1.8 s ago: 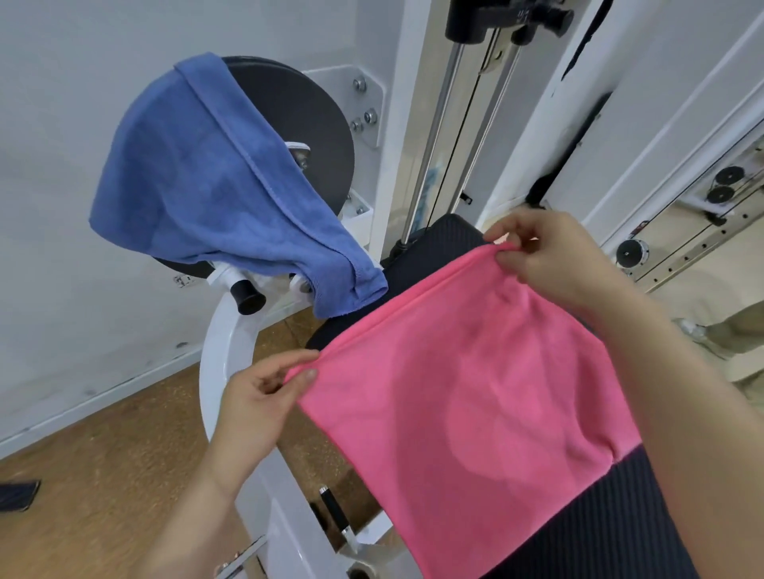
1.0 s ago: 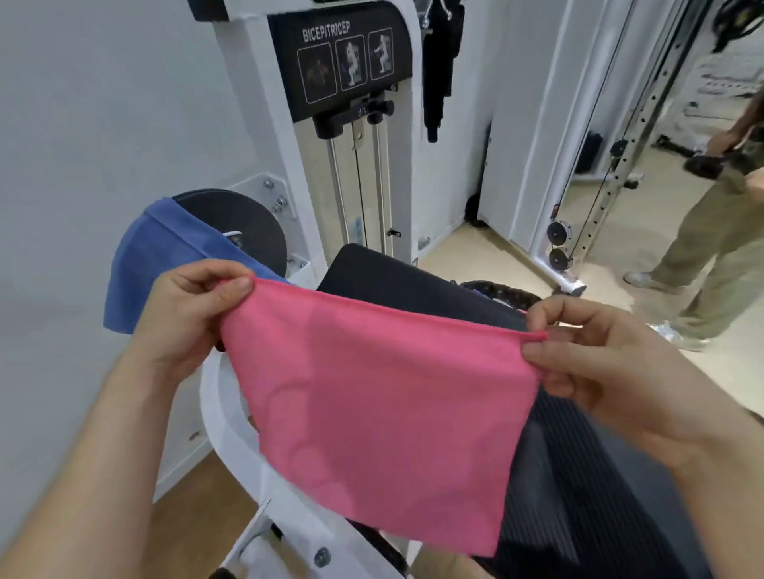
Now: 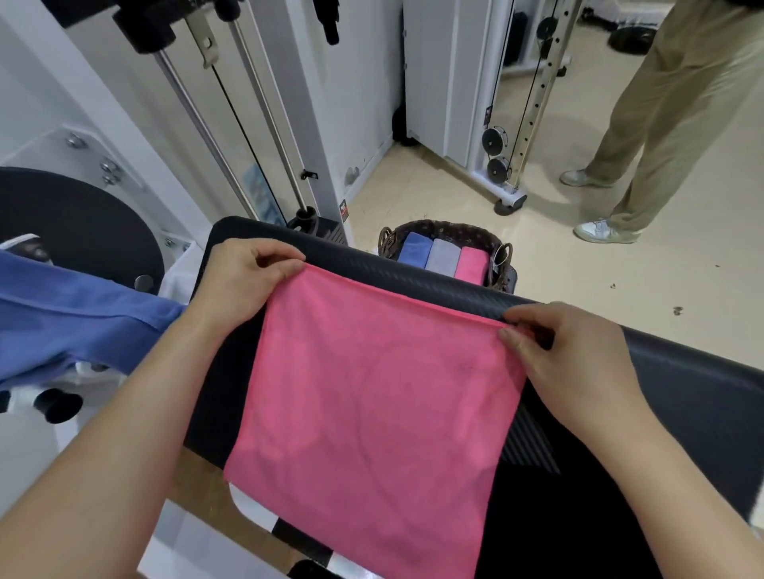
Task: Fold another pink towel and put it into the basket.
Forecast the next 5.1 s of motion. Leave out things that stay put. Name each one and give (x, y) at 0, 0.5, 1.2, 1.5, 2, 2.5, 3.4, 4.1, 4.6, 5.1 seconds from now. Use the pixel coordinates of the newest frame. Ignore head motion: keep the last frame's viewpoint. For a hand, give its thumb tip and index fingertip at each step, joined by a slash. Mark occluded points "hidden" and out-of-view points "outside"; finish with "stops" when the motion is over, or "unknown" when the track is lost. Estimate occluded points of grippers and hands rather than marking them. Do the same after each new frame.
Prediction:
pink towel: (374, 418) (372, 393) (379, 378) (380, 374) (374, 381) (378, 384) (377, 378) (371, 412) (372, 360) (375, 360)
left hand: (302, 262)/(305, 256) (315, 235)/(313, 228) (230, 450)/(226, 431) (227, 437)/(224, 438) (214, 440)/(214, 427) (357, 507)/(324, 433) (311, 501)/(317, 480) (259, 469)/(246, 467) (271, 292)/(278, 283) (286, 296)/(284, 277)
right hand: (504, 330)/(498, 317) (510, 291)/(509, 294) outside/(455, 578) outside/(441, 566) outside/(444, 563) outside/(412, 500) (412, 554)/(403, 550) (455, 492)/(444, 507) (500, 316)/(479, 307) (490, 328)/(491, 309)

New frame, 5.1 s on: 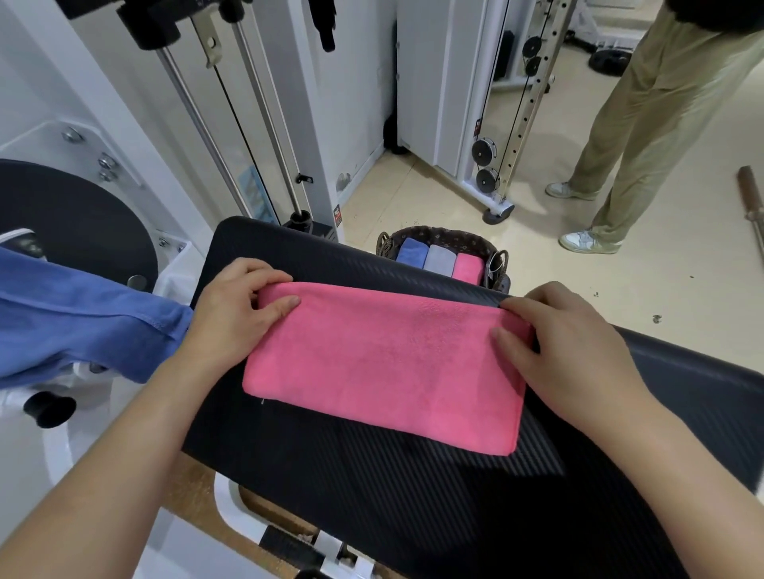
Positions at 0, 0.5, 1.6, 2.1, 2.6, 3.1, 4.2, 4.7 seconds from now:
pink towel: (388, 362) (377, 370) (406, 450) (396, 442) stops
left hand: (295, 298)/(293, 278) (257, 323)/(261, 316) outside (458, 414)/(435, 359) (472, 386)/(408, 308) (451, 449)/(397, 373) (289, 528)/(290, 513) (303, 538)/(320, 514)
right hand: (502, 330)/(501, 312) (491, 325)/(495, 318) (444, 312)/(448, 315) (386, 297)/(391, 306) (445, 335)/(409, 305) (451, 394)/(426, 354) outside/(378, 563) (374, 563)/(389, 574)

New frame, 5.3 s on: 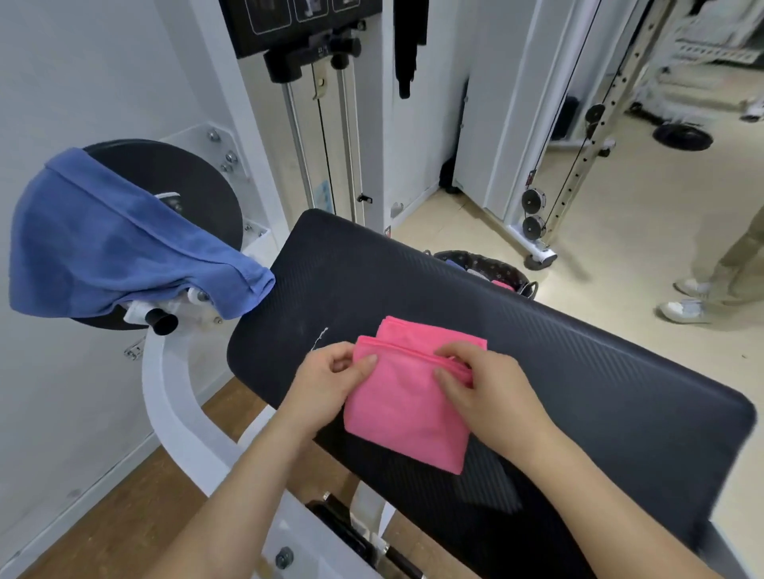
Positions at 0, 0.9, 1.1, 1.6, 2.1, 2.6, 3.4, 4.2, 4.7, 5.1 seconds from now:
pink towel: (413, 392) (423, 373) (423, 374) (425, 376) (424, 373) (432, 394) (466, 497) (471, 486) (507, 501) outside
left hand: (374, 360)/(381, 361) (450, 392)/(430, 336) (462, 402)/(429, 334) (438, 409)/(433, 347) (394, 420)/(412, 399) (398, 442)/(414, 411) (416, 471)/(408, 471) (452, 530)/(451, 471) (468, 486)/(459, 479) outside/(524, 528)
right hand: (438, 375)/(429, 355) (455, 332)/(453, 329) (459, 339)/(461, 322) (455, 385)/(446, 351) (429, 459)/(427, 403) (460, 455)/(453, 443) (496, 487)/(496, 476) (505, 523)/(496, 487) (515, 430)/(508, 419) (566, 575)/(546, 519)

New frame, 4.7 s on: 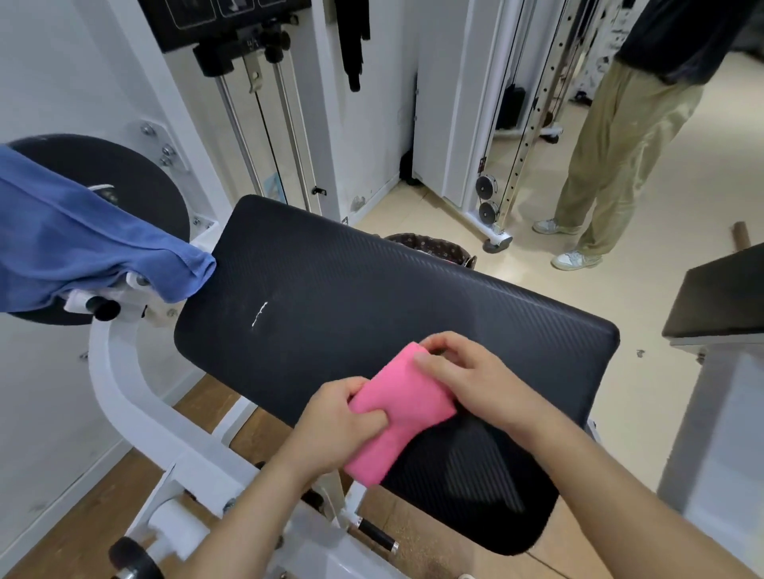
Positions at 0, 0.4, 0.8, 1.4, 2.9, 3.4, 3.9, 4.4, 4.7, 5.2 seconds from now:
pink towel: (396, 412) (426, 458) outside outside (736, 222) (587, 198) (500, 206) (413, 261) (408, 267) (406, 269)
left hand: (380, 415)/(376, 413) (448, 478)/(413, 434) outside outside (762, 215)/(751, 201) (596, 200)/(597, 183) (502, 196)/(500, 188) (400, 260)/(397, 258) (395, 270)/(388, 265) (413, 265)/(402, 261)
right hand: (411, 360)/(411, 355) (433, 455)/(421, 417) outside outside outside/(762, 194) (615, 176)/(606, 167) (514, 180)/(516, 173) (420, 230)/(413, 233) (427, 247)/(411, 244) (411, 249)/(398, 254)

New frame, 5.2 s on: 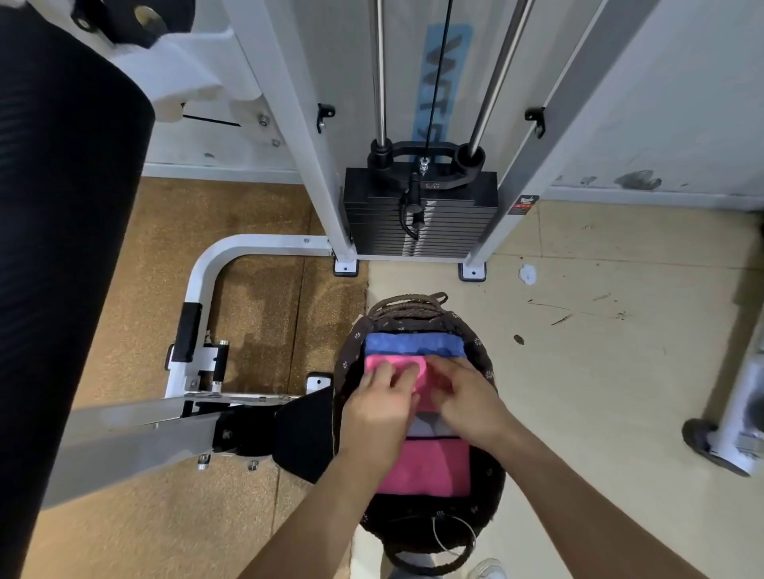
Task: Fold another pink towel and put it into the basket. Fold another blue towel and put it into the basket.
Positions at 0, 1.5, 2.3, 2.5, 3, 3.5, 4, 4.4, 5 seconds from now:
pink towel: (411, 382) (412, 406) stops
left hand: (411, 399)/(410, 373) outside unknown
right hand: (432, 386)/(419, 358) outside unknown

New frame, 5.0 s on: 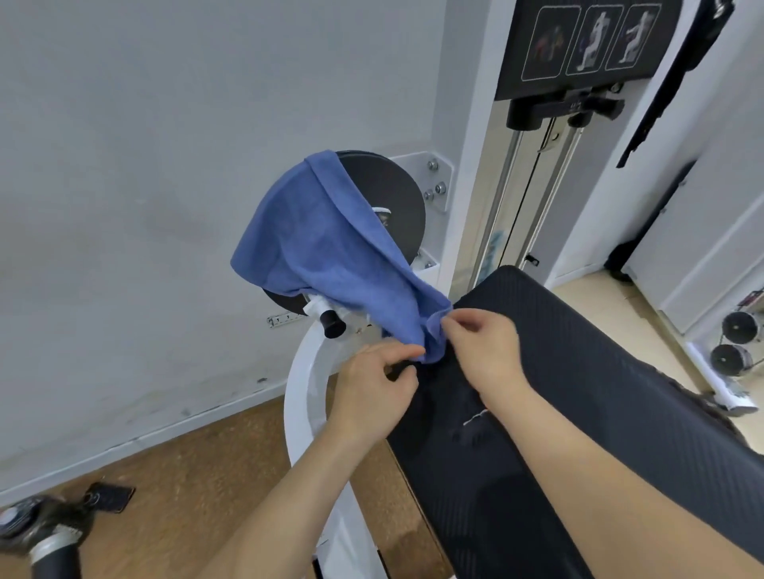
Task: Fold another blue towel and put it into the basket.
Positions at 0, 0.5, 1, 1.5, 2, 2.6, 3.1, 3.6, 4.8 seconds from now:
blue towel: (334, 251) (383, 408) outside outside outside outside outside outside outside
left hand: (409, 367)/(424, 346) outside outside outside outside outside outside outside outside
right hand: (448, 323)/(441, 329) (434, 438)/(450, 443) outside unknown

